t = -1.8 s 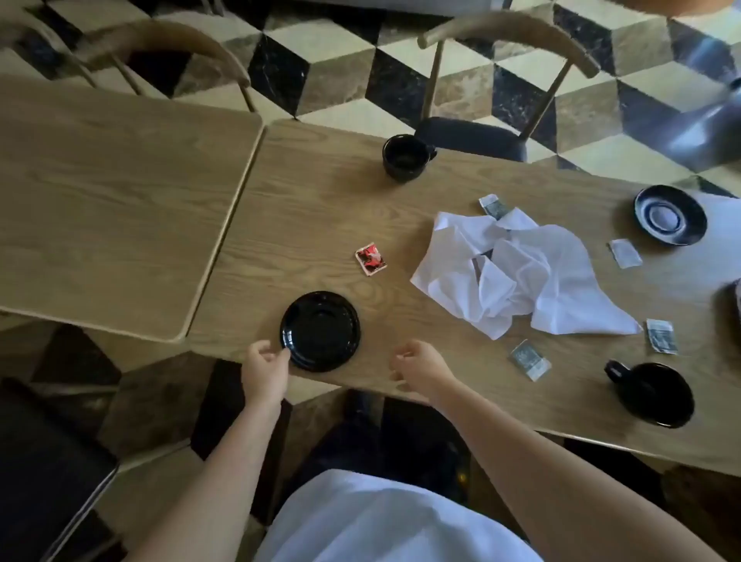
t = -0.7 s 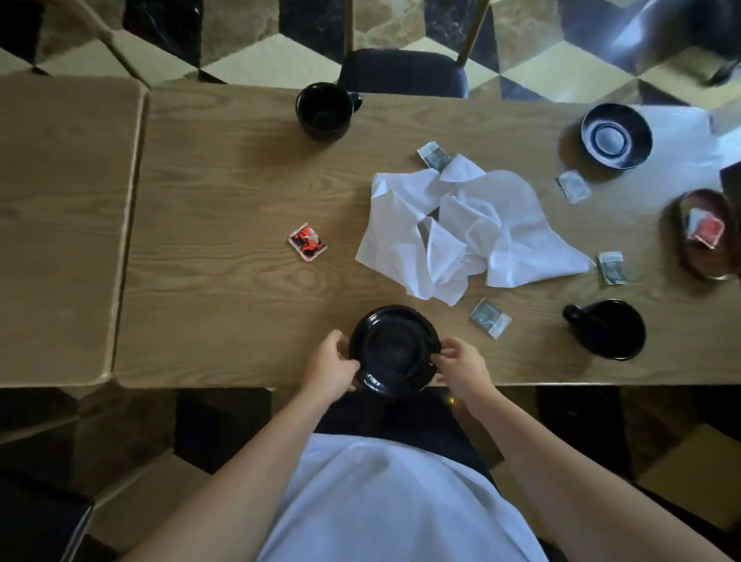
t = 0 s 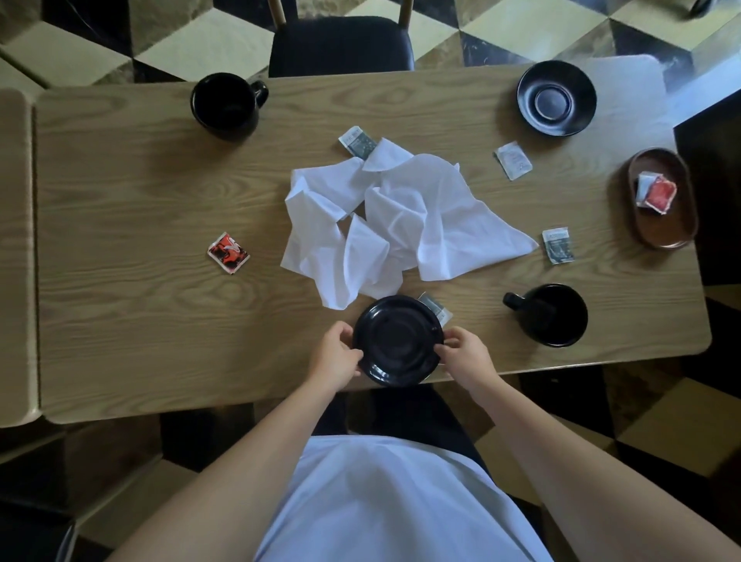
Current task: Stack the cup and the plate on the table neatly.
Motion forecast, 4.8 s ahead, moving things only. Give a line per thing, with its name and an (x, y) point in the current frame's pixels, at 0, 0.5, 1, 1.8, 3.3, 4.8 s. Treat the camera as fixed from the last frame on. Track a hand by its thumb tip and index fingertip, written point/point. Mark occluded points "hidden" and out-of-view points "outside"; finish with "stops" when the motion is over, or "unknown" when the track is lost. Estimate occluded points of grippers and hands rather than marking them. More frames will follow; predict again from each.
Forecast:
matte black saucer: (556, 99) (556, 99) (556, 99) (486, 75) (388, 96) (388, 96)
black cup: (553, 315) (553, 315) (553, 315) (553, 315) (553, 315) (400, 355)
left hand: (355, 353)/(355, 339) (418, 300)/(413, 296) (514, 122)/(508, 116) (450, 106)/(448, 90) (523, 267)/(507, 263) (374, 365)/(366, 361)
right hand: (438, 347)/(434, 341) (448, 313)/(461, 321) (574, 132)/(573, 136) (516, 97)/(514, 102) (551, 240)/(552, 243) (424, 357)/(418, 347)

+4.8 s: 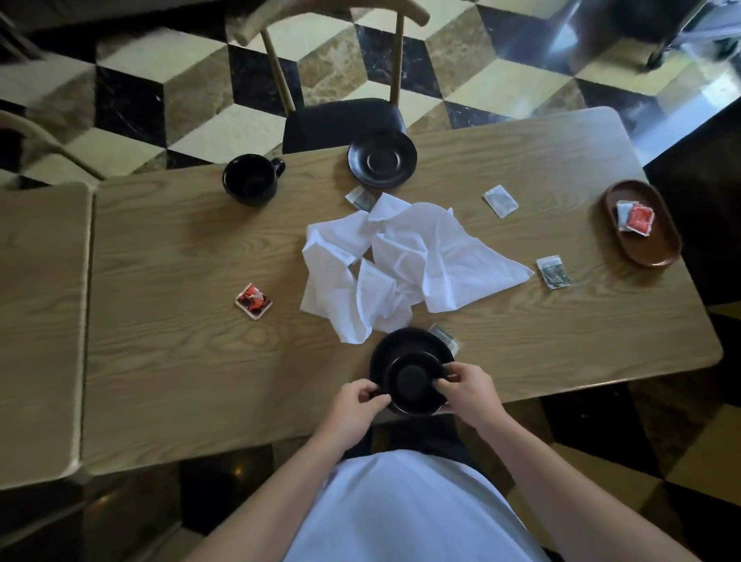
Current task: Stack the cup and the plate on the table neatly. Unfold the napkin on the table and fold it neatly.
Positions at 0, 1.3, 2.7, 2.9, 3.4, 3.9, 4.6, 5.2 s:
black cup: (250, 180) (250, 180) (383, 139) (384, 142) (381, 145) stops
white cloth napkin: (442, 257) (442, 257) (442, 257) (442, 257) (442, 257) (442, 257) (436, 248) (364, 207)
left hand: (391, 395)/(384, 392) (267, 267)/(270, 269) (367, 150)/(364, 128) (368, 153)/(365, 129) (367, 156)/(365, 134) (367, 158)/(359, 146) (428, 194)/(424, 195) (317, 149)/(339, 162)
right hand: (438, 384)/(431, 374) (323, 241)/(329, 236) (402, 144)/(403, 143) (402, 146)/(404, 144) (398, 147)/(403, 147) (399, 148)/(413, 151) (451, 215)/(435, 237) (432, 211)/(436, 210)

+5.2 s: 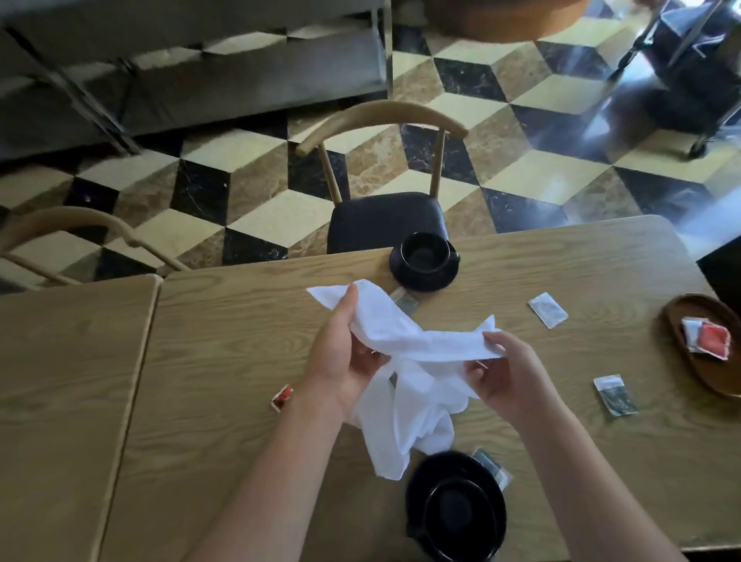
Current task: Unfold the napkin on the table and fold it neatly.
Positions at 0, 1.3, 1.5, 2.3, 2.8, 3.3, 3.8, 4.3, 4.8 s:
white cloth napkin: (405, 330) (68, 523) (93, 408) (131, 385) (191, 433) (170, 405) (205, 367) (230, 349) (233, 351)
left hand: (364, 288)/(385, 301) outside outside (46, 425)/(53, 435) (100, 525)/(105, 540) (84, 459)/(65, 442) (110, 349)/(118, 347) (152, 320)/(147, 328) (151, 323)/(144, 328)
right hand: (476, 339)/(481, 340) (174, 370)/(176, 375) (166, 263)/(163, 270) (230, 423)/(227, 422) (278, 514)/(270, 524) (265, 456)/(294, 430) (297, 342)/(294, 343) (301, 294)/(308, 300) (308, 296)/(316, 302)

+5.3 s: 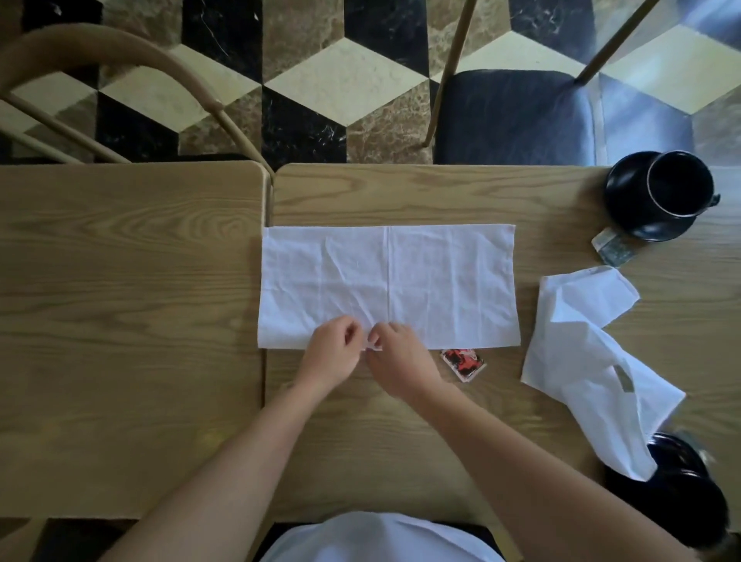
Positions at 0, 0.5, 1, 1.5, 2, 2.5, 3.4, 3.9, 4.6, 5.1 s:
white cloth napkin: (388, 286) (390, 289) (390, 289) (392, 288) (395, 306) (394, 237) (350, 385) (339, 345) (356, 288) (356, 285)
left hand: (362, 328)/(362, 341) (278, 329)/(283, 341) (396, 346)/(402, 351) (442, 332)/(441, 341) (368, 305)/(363, 270) (277, 162)/(316, 131) (306, 480)/(313, 468) (263, 380)/(280, 373) (295, 240)/(294, 251) (290, 227)/(291, 243)
right hand: (372, 349)/(370, 342) (486, 337)/(488, 342) (490, 282)/(492, 270) (479, 244)/(479, 237) (461, 245)/(458, 255) (549, 114)/(527, 104) (420, 498)/(415, 496) (434, 372)/(409, 373) (414, 236)/(422, 249) (410, 227)/(412, 238)

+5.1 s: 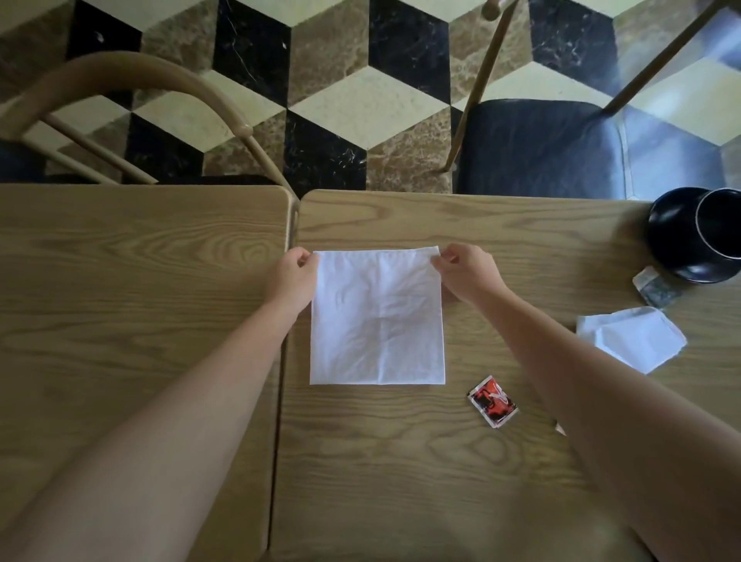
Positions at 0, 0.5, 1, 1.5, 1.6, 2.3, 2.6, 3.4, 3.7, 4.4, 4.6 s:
white cloth napkin: (379, 316) (376, 314) (376, 318) (376, 319) (376, 320) (378, 415) (377, 462) (377, 437) (381, 422) (383, 410) (381, 411)
left hand: (313, 254)/(313, 270) (367, 379)/(365, 383) (315, 372)/(318, 384) (309, 384)/(312, 388) (316, 374)/(316, 385) (315, 463)/(307, 464) (305, 502)/(296, 494) (300, 416)/(308, 410) (317, 380)/(322, 383) (344, 437)/(357, 434) (340, 435)/(342, 434)
right hand: (437, 258)/(438, 269) (371, 374)/(364, 369) (444, 372)/(433, 371) (431, 371)/(435, 376) (429, 371)/(430, 382) (445, 470)/(442, 468) (439, 539)/(435, 532) (456, 438)/(448, 438) (457, 404)/(451, 409) (370, 449)/(368, 451) (398, 445)/(396, 445)

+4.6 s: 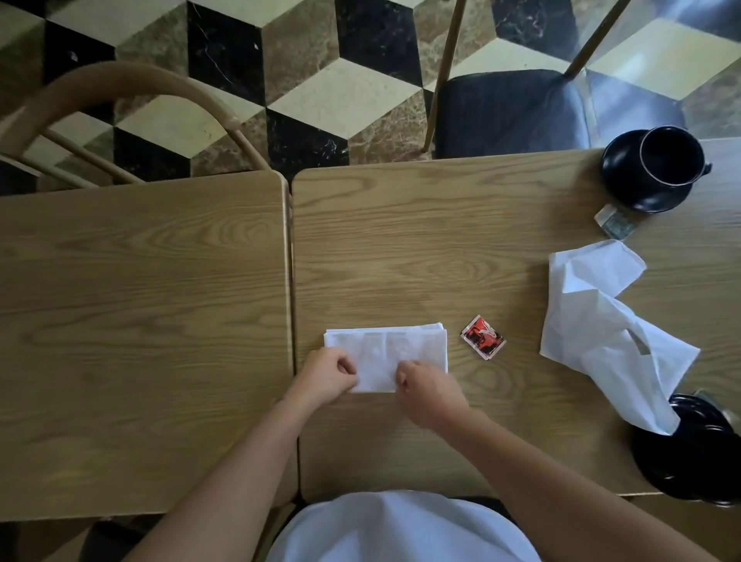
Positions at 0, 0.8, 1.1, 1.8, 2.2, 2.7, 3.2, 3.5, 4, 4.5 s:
white cloth napkin: (386, 357) (383, 364) (359, 355) (388, 383) (383, 369) (379, 350) (381, 346) (379, 342) (387, 343) (379, 346)
left hand: (352, 382)/(353, 379) (392, 392)/(395, 397) (375, 360)/(374, 362) (370, 425)/(360, 407) (352, 390)/(359, 384) (345, 339)/(357, 345) (363, 340)/(356, 337) (380, 368)/(374, 343) (375, 344)/(367, 320) (357, 355)/(346, 361)
right hand: (404, 382)/(402, 384) (415, 343)/(412, 336) (365, 350)/(371, 341) (416, 438)/(416, 437) (413, 391)/(412, 390) (395, 323)/(392, 333) (397, 331)/(408, 318) (384, 370)/(384, 346) (387, 358)/(385, 323) (410, 354)/(425, 353)

